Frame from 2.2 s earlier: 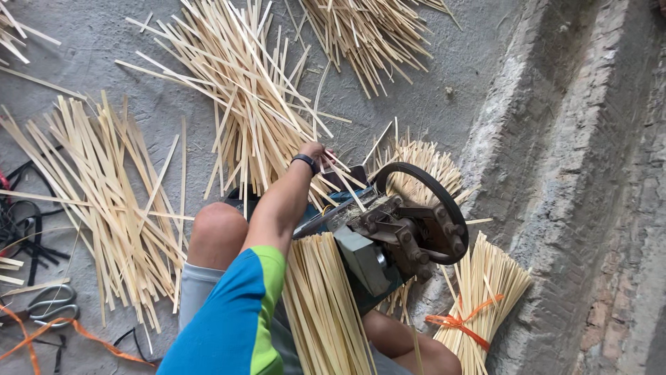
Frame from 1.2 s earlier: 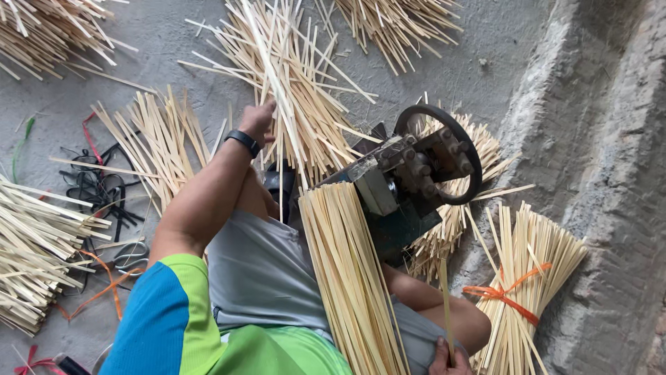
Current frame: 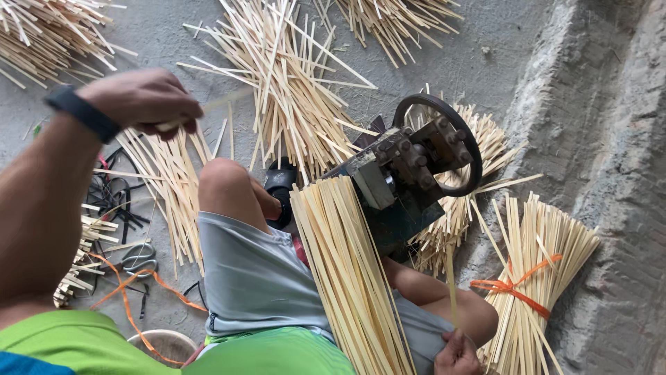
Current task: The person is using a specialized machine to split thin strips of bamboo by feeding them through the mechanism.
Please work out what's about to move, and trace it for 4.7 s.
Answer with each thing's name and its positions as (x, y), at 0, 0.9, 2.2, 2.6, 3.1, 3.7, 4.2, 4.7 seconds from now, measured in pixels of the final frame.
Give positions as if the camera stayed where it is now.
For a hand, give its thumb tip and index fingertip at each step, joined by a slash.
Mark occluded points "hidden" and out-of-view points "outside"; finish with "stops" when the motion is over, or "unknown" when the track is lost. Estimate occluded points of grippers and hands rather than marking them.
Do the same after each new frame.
thin bamboo strip: (454, 312) (482, 324) (336, 77) (321, 85) (325, 80) hidden hidden hidden
thin bamboo strip: hidden hidden hidden (452, 358) (469, 307) (344, 71) (464, 223) (333, 57)
left hand: (202, 110)/(193, 130) (346, 82)/(348, 81) (341, 75)/(353, 82) (319, 60)/(336, 62) (354, 90)/(357, 96) (355, 80)/(356, 64) (422, 217)/(424, 211) (351, 63)/(355, 82)
right hand: (457, 329)/(449, 335) (445, 267)/(447, 268) (374, 293)/(376, 291) (428, 325)/(426, 327) (441, 267)/(446, 274) (425, 257)/(434, 261) (434, 236)/(454, 225) (451, 278)/(460, 288)

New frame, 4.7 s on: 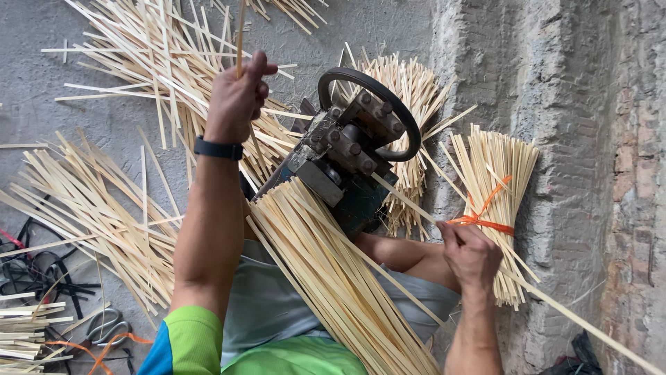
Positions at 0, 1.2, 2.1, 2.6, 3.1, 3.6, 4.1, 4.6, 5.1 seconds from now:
thin bamboo strip: (505, 271) (214, 74) (247, 76) hidden hidden hidden hidden hidden hidden
thin bamboo strip: hidden (490, 276) (265, 66) (508, 190) hidden hidden hidden hidden hidden
thin bamboo strip: hidden hidden hidden hidden (501, 266) (385, 189) (269, 82) hidden hidden
thin bamboo strip: hidden hidden hidden hidden hidden hidden hidden (478, 271) (456, 249)
handful of split bamboo strips: hidden hidden hidden hidden (211, 93) (251, 95) (262, 97) (227, 82) (259, 100)
left hand: (263, 58)/(275, 74) (213, 61)/(234, 65) (277, 79)/(275, 62) (440, 232)/(444, 228) (223, 64)/(252, 68) (279, 94)/(284, 98) (279, 88)/(295, 91) (231, 69)/(252, 75) (294, 95)/(291, 92)
right hand: (440, 225)/(449, 230) (455, 250)/(458, 245) (404, 226)/(410, 223) (554, 181)/(539, 158) (487, 247)/(486, 249) (432, 229)/(436, 229) (370, 273)/(369, 266) (448, 246)/(452, 240) (422, 225)/(425, 219)

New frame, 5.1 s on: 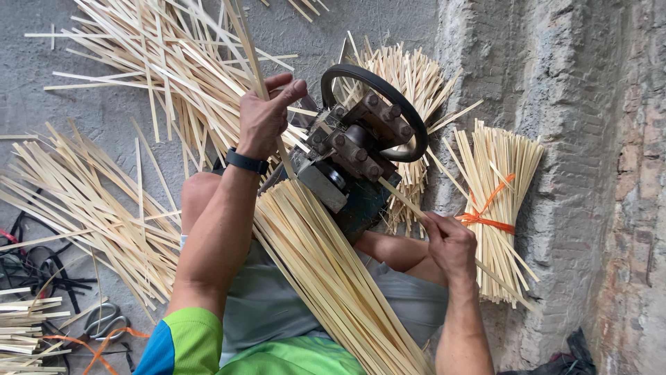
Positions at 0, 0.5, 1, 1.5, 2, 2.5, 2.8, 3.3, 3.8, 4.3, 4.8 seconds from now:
thin bamboo strip: (458, 245) (278, 68) hidden hidden hidden hidden hidden hidden hidden hidden hidden
thin bamboo strip: hidden hidden hidden (467, 241) (495, 258) (272, 69) (251, 73) hidden hidden hidden hidden
thin bamboo strip: hidden hidden hidden hidden hidden hidden (379, 269) (472, 272) (393, 192) (257, 83) hidden
handful of split bamboo strips: (260, 89) (262, 86) (363, 127) (351, 126) (244, 76) (255, 84) (218, 74) (220, 70) (242, 79) (258, 94) (189, 91)
left hand: (297, 84)/(293, 82) (285, 77)/(294, 75) (353, 140)/(360, 148) (356, 153)/(366, 153) (281, 72)/(283, 70) (282, 75)/(294, 76) (237, 58)/(251, 55) (210, 50)/(231, 60) (273, 81)/(277, 76) (287, 96)/(287, 99) (203, 73)/(211, 86)
right hand: (424, 220)/(427, 214) (418, 214)/(422, 210) (409, 208)/(431, 176) (449, 237)/(456, 230) (428, 214)/(435, 211) (380, 247)/(381, 240) (386, 274)/(384, 271) (461, 263)/(464, 259) (412, 213)/(416, 208) (381, 247)/(381, 240) (369, 263)/(368, 259)

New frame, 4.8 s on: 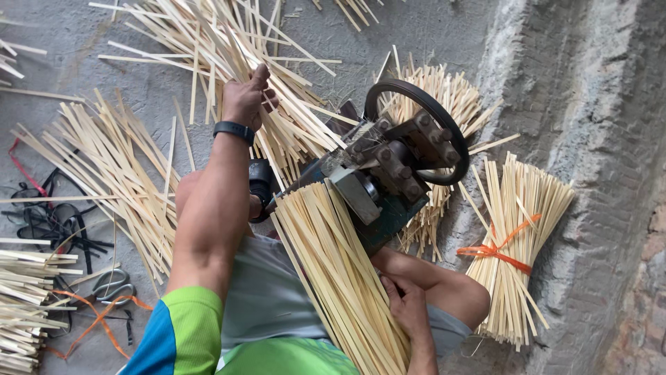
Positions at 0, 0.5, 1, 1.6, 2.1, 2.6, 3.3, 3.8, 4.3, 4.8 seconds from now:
handful of split bamboo strips: (241, 78) (236, 52) (241, 65) (281, 59) (293, 70) (192, 57) (315, 80) (233, 56) (312, 86) (303, 83)
thin bamboo strip: hidden hidden hidden (442, 58) (496, 236) (489, 278) (321, 72) hidden hidden hidden
thin bamboo strip: hidden hidden hidden hidden hidden hidden hidden (483, 311) (429, 223) (332, 93)
left hand: (259, 63)/(263, 77) (258, 48)/(248, 56) (245, 63)/(248, 69) (293, 78)/(300, 88) (290, 62)/(307, 74) (205, 35)/(212, 38) (333, 74)/(344, 86) (246, 37)/(258, 43) (348, 95)/(346, 93) (327, 74)/(341, 85)
right hand: (384, 280)/(383, 275) (391, 284)/(390, 282) (408, 283)/(405, 280) (459, 239)/(465, 233) (483, 239)/(488, 227) (436, 223)/(440, 229) (379, 283)/(380, 276) (464, 291)/(464, 282) (447, 248)/(453, 240) (429, 292)/(426, 285)

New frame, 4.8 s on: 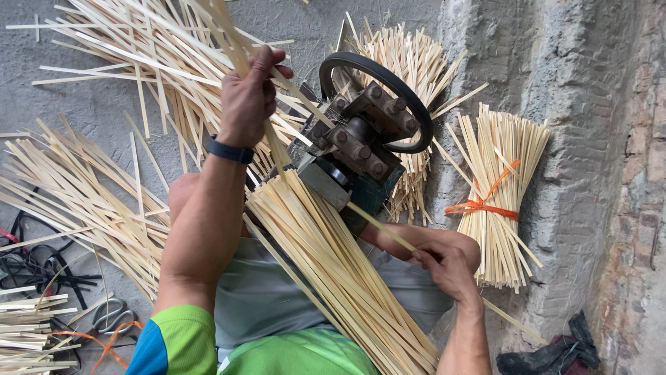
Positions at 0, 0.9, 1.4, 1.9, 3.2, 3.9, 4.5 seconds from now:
handful of split bamboo strips: (242, 68) (242, 71) (190, 56) (168, 135) hidden hidden hidden
thin bamboo strip: (442, 269) (391, 179) (239, 77) hidden hidden hidden hidden
thin bamboo strip: hidden hidden hidden (469, 192) (430, 209) hidden hidden
left hand: (264, 54)/(284, 63) (274, 59)/(283, 65) (226, 46)/(251, 41) (199, 176)/(200, 140) (287, 81)/(275, 70) (272, 67)/(280, 60) (263, 53)/(261, 51)
right hand: (417, 256)/(414, 250) (416, 205)/(421, 196) (405, 203)/(412, 185) (498, 159)/(476, 166) (454, 229)/(457, 224) (398, 250)/(415, 233) (434, 223)/(440, 217)

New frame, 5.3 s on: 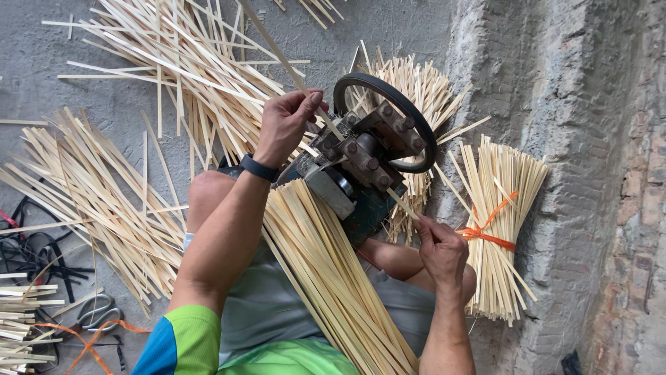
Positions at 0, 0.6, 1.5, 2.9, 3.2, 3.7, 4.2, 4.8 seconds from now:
thin bamboo strip: (333, 130) (278, 76) (281, 77) (255, 74) (274, 83) (378, 126) (384, 118) hidden
thin bamboo strip: hidden hidden (424, 217) (265, 71) (276, 85) (384, 128) (390, 120) hidden
thin bamboo strip: hidden hidden hidden (393, 192) (313, 96) (398, 117) hidden hidden
thin bamboo strip: hidden hidden hidden hidden hidden hidden (454, 215) (416, 185)
left hand: (319, 97)/(325, 94) (278, 63)/(290, 68) (313, 83)/(311, 85) (282, 71)/(284, 80) (306, 82)/(310, 84) (365, 130)/(378, 135) (374, 120)/(381, 107) (334, 85)/(332, 78)
right hand: (416, 222)/(420, 215) (375, 274)/(377, 269) (421, 221)/(426, 207) (424, 227)/(429, 222) (425, 232)/(429, 228) (419, 229)/(442, 203) (437, 201)/(444, 193) (439, 207)/(439, 207)

